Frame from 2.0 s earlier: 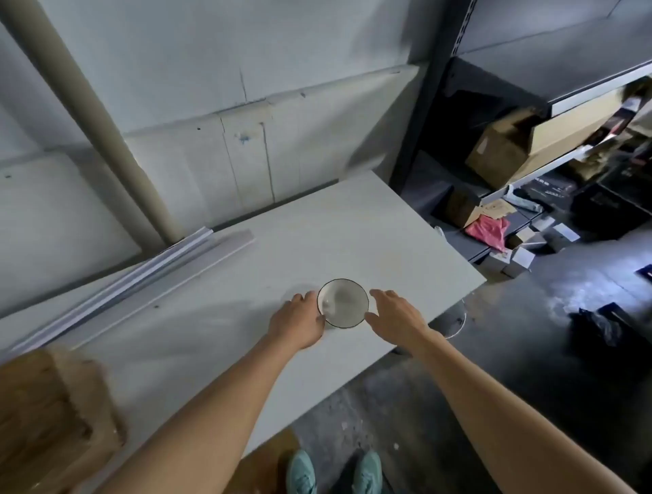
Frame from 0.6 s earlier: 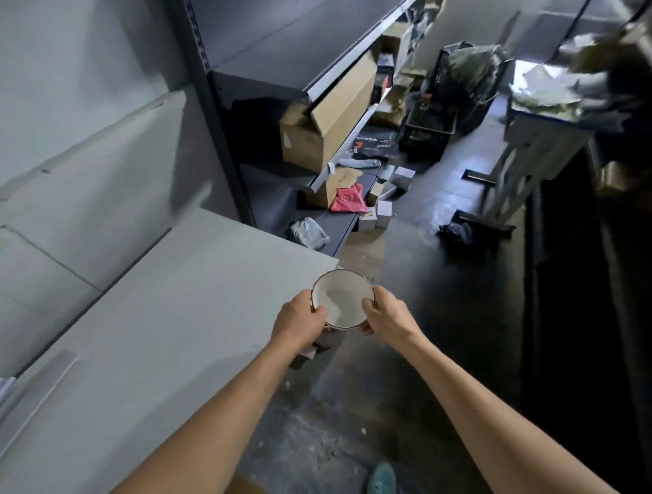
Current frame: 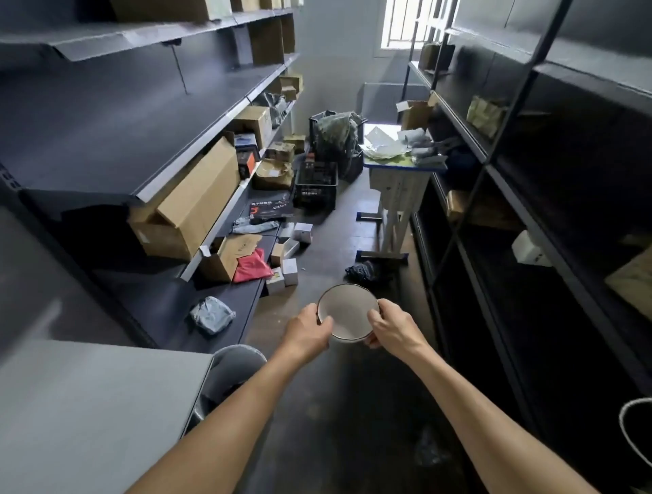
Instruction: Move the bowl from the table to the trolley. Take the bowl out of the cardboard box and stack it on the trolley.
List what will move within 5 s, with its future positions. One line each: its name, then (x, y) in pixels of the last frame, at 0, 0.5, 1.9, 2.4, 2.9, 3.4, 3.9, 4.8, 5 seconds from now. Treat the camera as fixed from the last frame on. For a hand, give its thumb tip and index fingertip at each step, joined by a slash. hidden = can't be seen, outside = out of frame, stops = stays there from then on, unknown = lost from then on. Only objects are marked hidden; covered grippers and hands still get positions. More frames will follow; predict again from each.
white bowl with brown rim: (347, 312) (345, 247) (342, 145) (342, 124) (350, 110) (370, 108) (375, 111) (384, 121) (383, 121)
left hand: (330, 317)/(325, 324) (330, 247)/(327, 253) (334, 147)/(333, 152) (335, 127)/(333, 132) (343, 112)/(342, 116) (364, 110)/(363, 113) (370, 114)/(370, 117) (380, 121)/(381, 125) (381, 122)/(384, 126)
right hand: (376, 314)/(369, 322) (366, 249)/(359, 256) (355, 146)/(350, 151) (354, 128)/(350, 129) (361, 114)/(357, 116) (378, 113)/(375, 114) (380, 116)/(378, 117) (386, 128)/(387, 129) (385, 127)/(385, 128)

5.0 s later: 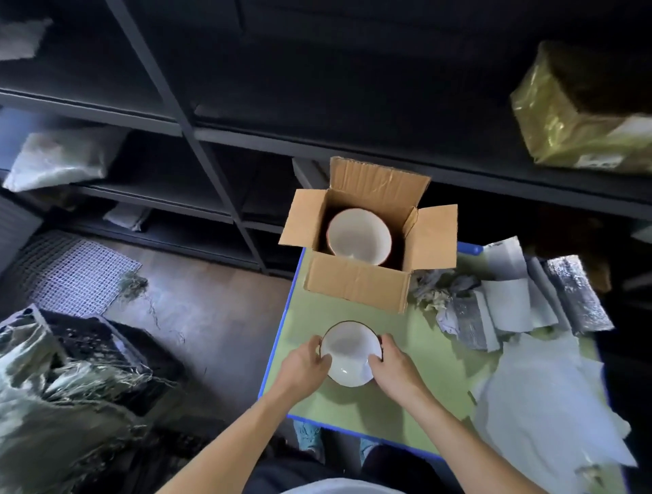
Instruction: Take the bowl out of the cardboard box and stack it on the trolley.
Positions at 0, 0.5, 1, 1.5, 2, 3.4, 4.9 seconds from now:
white bowl with red rim: (359, 237) (359, 237) (359, 237) (359, 237) (356, 235) (371, 248) (349, 349)
left hand: (325, 355)/(324, 342) (320, 343)/(321, 329) (327, 303)/(331, 298) (331, 241)/(327, 241) (340, 244)/(319, 221) (338, 242)/(339, 224) (321, 322)/(314, 310)
right hand: (377, 355)/(376, 354) (374, 357)/(371, 359) (391, 330)/(385, 313) (384, 264)/(381, 266) (380, 243)/(388, 238) (416, 259)/(413, 229) (381, 343)/(380, 324)

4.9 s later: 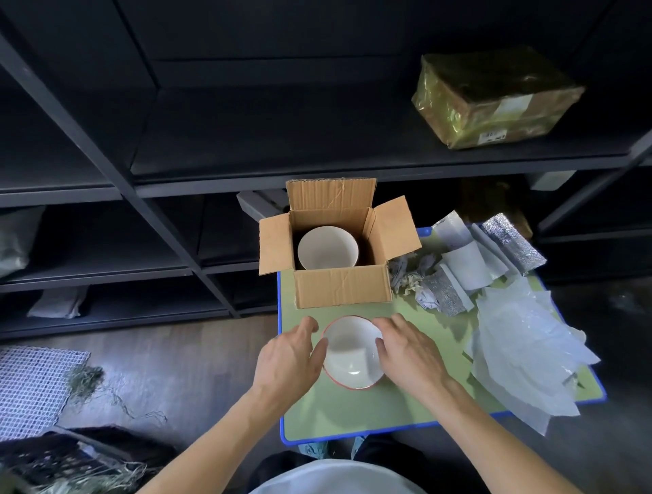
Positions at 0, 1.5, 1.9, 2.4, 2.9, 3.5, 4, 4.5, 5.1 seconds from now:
white bowl with dark rim: (328, 250) (324, 251) (332, 243) (345, 250) (360, 328) (354, 348) (357, 353) stops
left hand: (324, 333)/(313, 325) (323, 262)/(288, 234) (321, 263)/(287, 236) (316, 246)/(319, 247) (326, 326)/(324, 321) (325, 344)/(319, 336) (318, 315)/(313, 312) (314, 261)/(290, 252) (316, 261)/(286, 234)
right hand: (382, 334)/(374, 318) (350, 251)/(361, 227) (364, 241)/(370, 215) (386, 245)/(376, 228) (399, 318)/(386, 303) (384, 342)/(381, 325) (380, 315)/(376, 307) (349, 253)/(351, 248) (341, 254)/(347, 241)

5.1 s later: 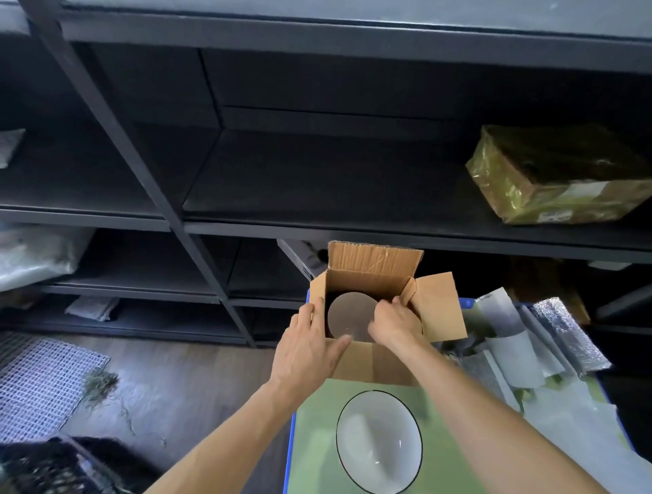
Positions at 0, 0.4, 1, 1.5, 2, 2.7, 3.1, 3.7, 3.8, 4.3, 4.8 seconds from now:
white bowl with dark rim: (354, 317) (353, 318) (364, 298) (383, 343) (385, 424) (380, 439) stops
left hand: (348, 331)/(320, 294) (348, 330)/(319, 292) (343, 327)/(324, 304) (348, 341)/(347, 327) (346, 424)/(345, 410) (345, 416)/(341, 397) (339, 351)/(332, 335) (348, 325)/(323, 300) (347, 326)/(321, 296) (347, 324)/(320, 289) (351, 326)/(321, 289)
right hand: (374, 320)/(381, 305) (384, 321)/(389, 298) (405, 301)/(402, 282) (430, 342)/(423, 315) (428, 424)/(424, 401) (416, 422)/(421, 406) (406, 363)/(403, 356) (374, 324)/(381, 323) (373, 324)/(379, 322) (382, 325)/(387, 304) (386, 303)/(394, 281)

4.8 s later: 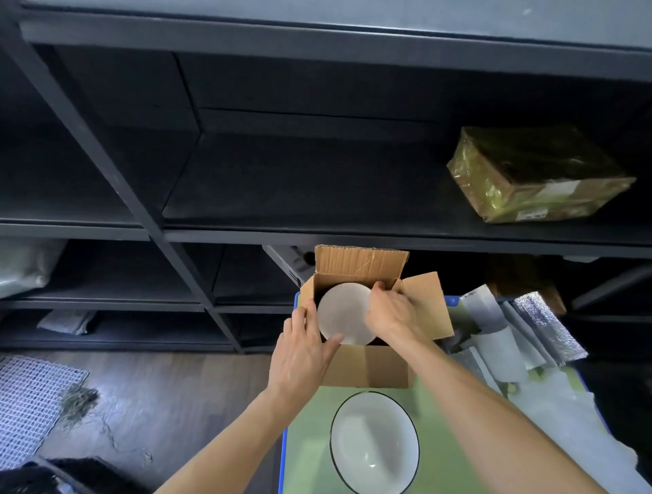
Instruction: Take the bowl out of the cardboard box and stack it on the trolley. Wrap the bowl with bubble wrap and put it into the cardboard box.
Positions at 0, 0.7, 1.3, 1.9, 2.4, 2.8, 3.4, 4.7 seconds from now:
white bowl with dark rim: (347, 314) (380, 355) (379, 440) (377, 444) (378, 445) stops
clear bubble wrap sheet: (573, 423) (573, 423) (573, 423) (573, 423) (573, 423) (573, 423) (573, 423) (557, 441)
left hand: (340, 331)/(309, 295) (344, 358)/(343, 346) (338, 438)/(337, 426) (338, 430)/(338, 419) (343, 411)/(340, 387) (377, 402)/(379, 386) (472, 415)/(468, 395) (575, 426)/(553, 384)
right hand: (375, 305)/(381, 283) (433, 352)/(422, 330) (434, 439)/(420, 412) (431, 447)/(412, 429) (426, 437)/(412, 421) (430, 416)/(422, 393) (543, 448)/(530, 422) outside/(649, 443)

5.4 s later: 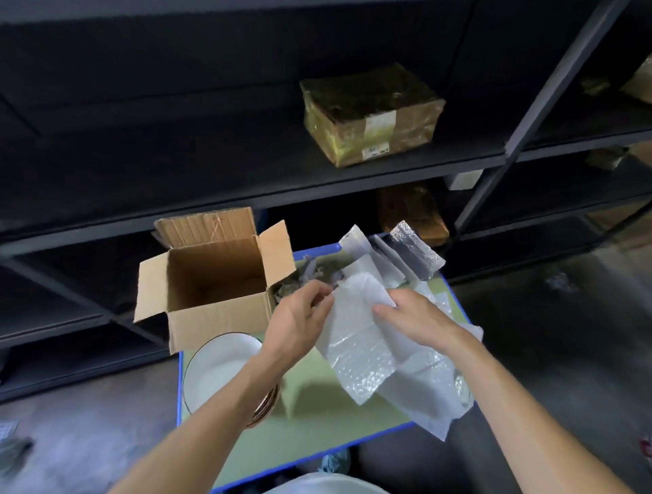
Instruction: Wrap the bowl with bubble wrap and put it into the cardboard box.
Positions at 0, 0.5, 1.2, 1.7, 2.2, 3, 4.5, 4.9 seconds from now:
white bowl with dark rim: (226, 378) (233, 378) (250, 337) (295, 313) (272, 303) (203, 285) (225, 288) (228, 296)
clear bubble wrap sheet: (362, 338) (317, 324) (323, 317) (314, 325) (291, 318) (244, 297) hidden hidden
left hand: (331, 296)/(330, 298) (224, 337)/(226, 331) (229, 299)/(230, 296) (263, 291)/(262, 295) (244, 275)/(246, 282) (179, 275)/(195, 272) (205, 273)/(205, 274) (216, 282)/(215, 284)
right hand: (377, 307)/(390, 318) (332, 298)/(340, 309) (330, 299)/(324, 305) (335, 266)/(306, 283) (301, 292)/(286, 289) (242, 281)/(240, 282) (249, 293)/(257, 288) (251, 291)/(255, 292)

